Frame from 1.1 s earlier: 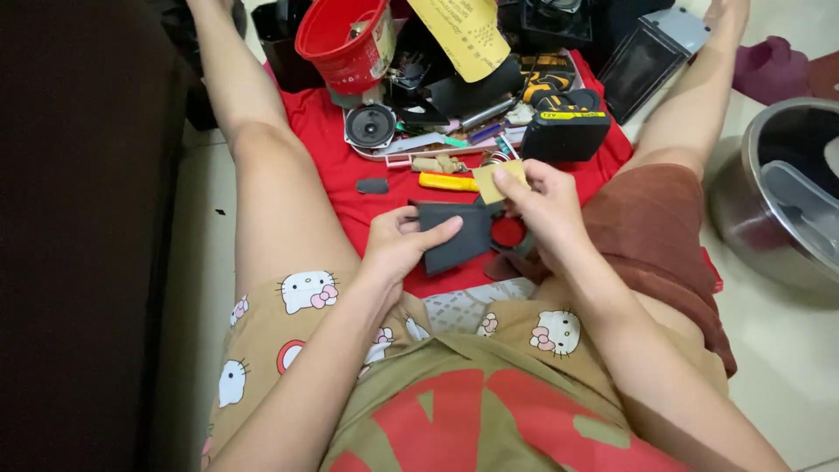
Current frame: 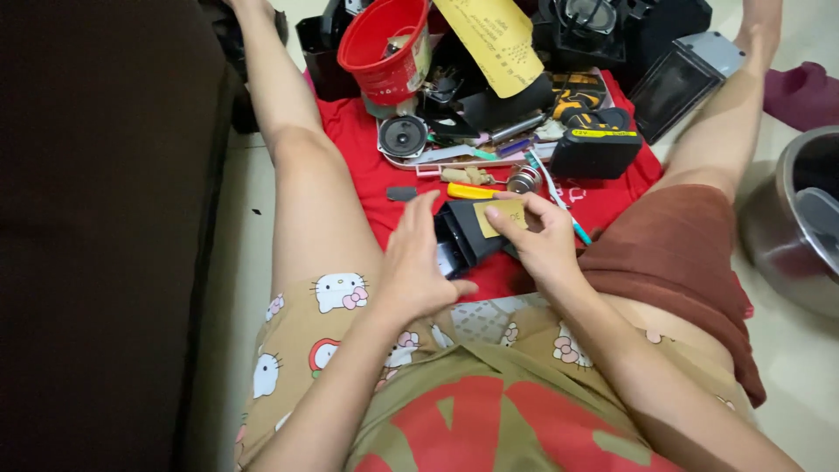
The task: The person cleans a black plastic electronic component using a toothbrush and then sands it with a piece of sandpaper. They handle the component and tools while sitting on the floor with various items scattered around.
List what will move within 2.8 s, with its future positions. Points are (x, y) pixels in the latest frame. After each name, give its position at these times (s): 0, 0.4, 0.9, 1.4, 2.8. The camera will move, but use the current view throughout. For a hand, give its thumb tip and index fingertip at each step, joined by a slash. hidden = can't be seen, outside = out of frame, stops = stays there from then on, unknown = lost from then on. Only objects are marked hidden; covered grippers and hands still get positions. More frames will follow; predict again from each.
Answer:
small yellow sandpaper piece: (499, 216) (478, 217) (477, 227) (473, 236) (487, 233)
left hand: (472, 292)/(437, 193) (494, 266)/(439, 201) (477, 280)/(433, 211) (483, 285)/(443, 215) (483, 291)/(452, 217)
right hand: (484, 213)/(493, 204) (463, 211)/(478, 212) (464, 224)/(478, 223) (458, 230)/(474, 234) (471, 230)/(489, 235)

